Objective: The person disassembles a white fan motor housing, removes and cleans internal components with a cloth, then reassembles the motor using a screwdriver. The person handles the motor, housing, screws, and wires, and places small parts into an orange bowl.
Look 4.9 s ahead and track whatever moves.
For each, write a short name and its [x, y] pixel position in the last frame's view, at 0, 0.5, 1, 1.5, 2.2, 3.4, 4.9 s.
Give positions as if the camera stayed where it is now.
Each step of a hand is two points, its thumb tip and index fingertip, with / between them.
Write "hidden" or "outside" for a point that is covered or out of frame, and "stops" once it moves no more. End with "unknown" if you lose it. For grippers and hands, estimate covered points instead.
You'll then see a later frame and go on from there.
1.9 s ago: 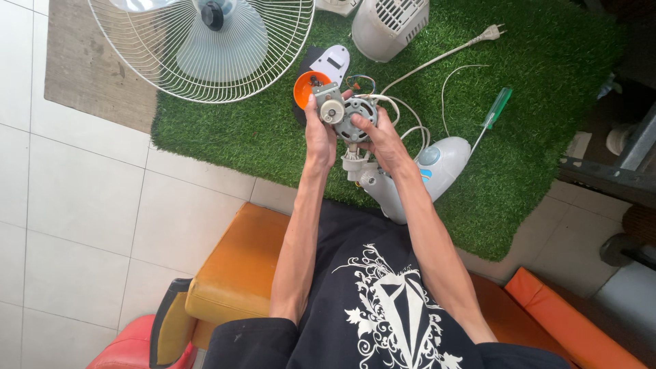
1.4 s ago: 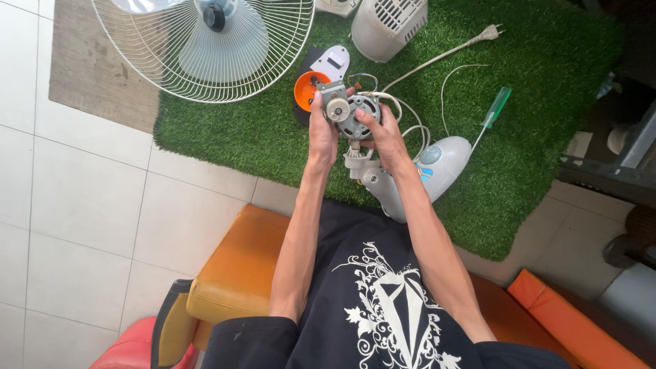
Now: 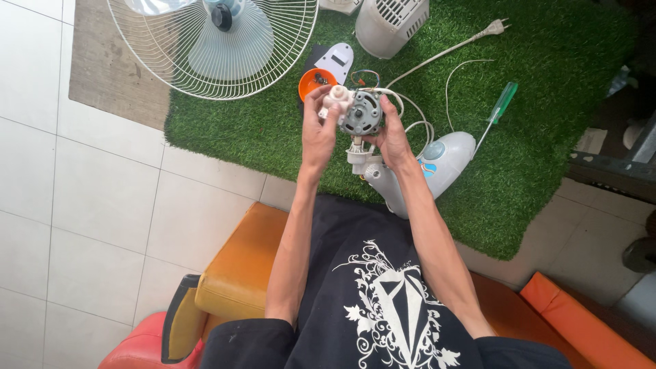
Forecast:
round metal fan motor: [362, 114] [367, 112] [365, 112] [365, 114] [359, 115] [347, 111] [343, 110]
grey and white oscillation gearbox: [337, 101] [357, 109] [363, 113] [363, 112] [364, 115] [353, 120] [347, 118]
white fan base with blue sticker: [432, 172] [432, 172] [432, 172] [432, 172] [432, 172] [411, 162] [404, 123]
left hand: [334, 105]/[329, 86] [365, 124]/[354, 93] [373, 137]/[353, 98] [352, 131]/[348, 105] [359, 114]/[346, 88] [352, 116]/[337, 92] [347, 118]/[332, 93]
right hand: [386, 99]/[363, 96] [392, 98]/[367, 94] [394, 97]/[367, 95] [395, 99]/[366, 98] [382, 105]/[363, 101] [334, 30]/[330, 22] [341, 33]/[345, 24]

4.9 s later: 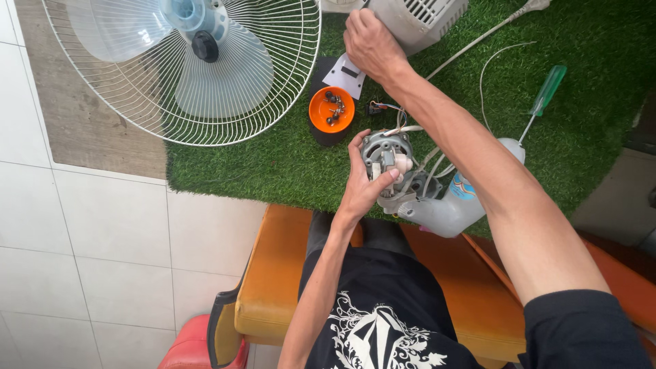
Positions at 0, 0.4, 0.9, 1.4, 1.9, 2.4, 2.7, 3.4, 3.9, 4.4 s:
grey and white oscillation gearbox: [392, 166] [396, 165] [400, 168] [395, 172] [395, 173] [401, 175] [405, 172] [405, 174] [408, 174] [410, 176]
small metal screw: hidden hidden [350, 64] [402, 145] [406, 151] stops
left hand: [396, 173]/[368, 131] [402, 174]/[371, 131] [395, 167]/[372, 133] [402, 169]/[376, 134] [402, 176]/[375, 136] [408, 175]/[377, 136] [414, 172]/[377, 135] [417, 172]/[379, 136] [408, 164]/[380, 137] [414, 169]/[381, 137]
right hand: [362, 41]/[368, 31] [357, 41]/[362, 36] [352, 70]/[350, 60] [404, 151]/[417, 138] [420, 159]/[439, 157] [413, 161]/[418, 150] [417, 154]/[416, 148] [411, 154]/[410, 145] [412, 153]/[411, 143] [412, 157]/[416, 147]

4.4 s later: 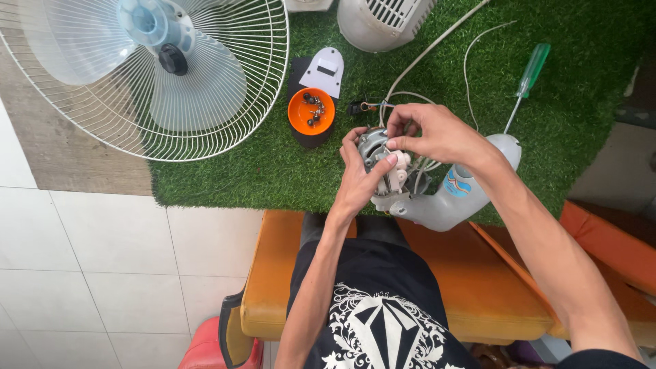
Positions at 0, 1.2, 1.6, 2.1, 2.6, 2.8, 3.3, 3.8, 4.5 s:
round metal fan motor: [379, 153] [383, 150] [382, 146] [379, 146] [380, 145] [380, 144] [381, 149] [384, 155] [393, 163]
grey and white oscillation gearbox: [393, 166] [392, 162] [393, 155] [392, 155] [394, 153] [394, 153] [391, 159] [386, 170] [395, 176]
white fan base with blue sticker: [463, 188] [463, 188] [463, 188] [463, 188] [463, 188] [463, 188] [463, 188] [477, 179] [467, 185]
small metal screw: hidden hidden hidden hidden hidden hidden [415, 102] [451, 115] [488, 127]
left hand: [394, 158]/[361, 129] [397, 160]/[361, 125] [399, 158]/[358, 122] [400, 158]/[357, 122] [401, 157]/[358, 122] [401, 157]/[358, 122] [398, 160]/[359, 122] [387, 174]/[363, 128] [396, 180]/[369, 138]
right hand: [391, 147]/[395, 136] [377, 119]/[376, 107] [324, 101]/[317, 97] [321, 94]/[310, 80] [314, 94]/[316, 76] [316, 94]/[317, 78] [424, 96]/[418, 98] [465, 185]/[470, 173] [492, 129]/[493, 121]

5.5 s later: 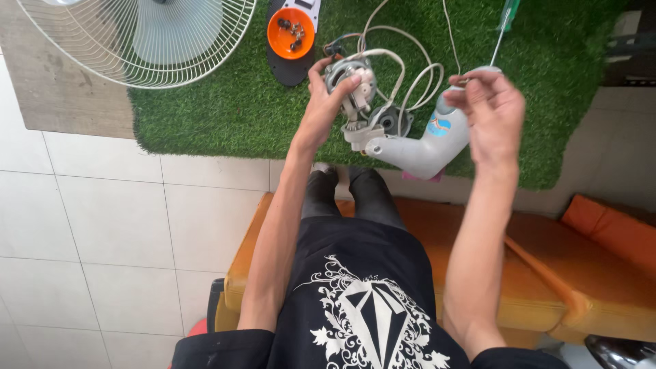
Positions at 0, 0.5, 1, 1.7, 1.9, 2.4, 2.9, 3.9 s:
small metal screw: [458, 82] [360, 119] [358, 116] [356, 118] [358, 116] [362, 117] [357, 115] [343, 118]
left hand: [353, 79]/[327, 58] [350, 89]/[336, 61] [348, 91]/[329, 62] [361, 108]/[325, 64] [363, 107]/[322, 66] [361, 103]/[319, 64] [359, 105]/[317, 67] [353, 96]/[308, 64]
right hand: [471, 80]/[467, 76] [365, 125]/[366, 118] [360, 120]/[362, 118] [355, 116]/[363, 119] [357, 116]/[367, 116] [361, 119]/[375, 119] [351, 114]/[369, 115] [345, 121]/[346, 116]

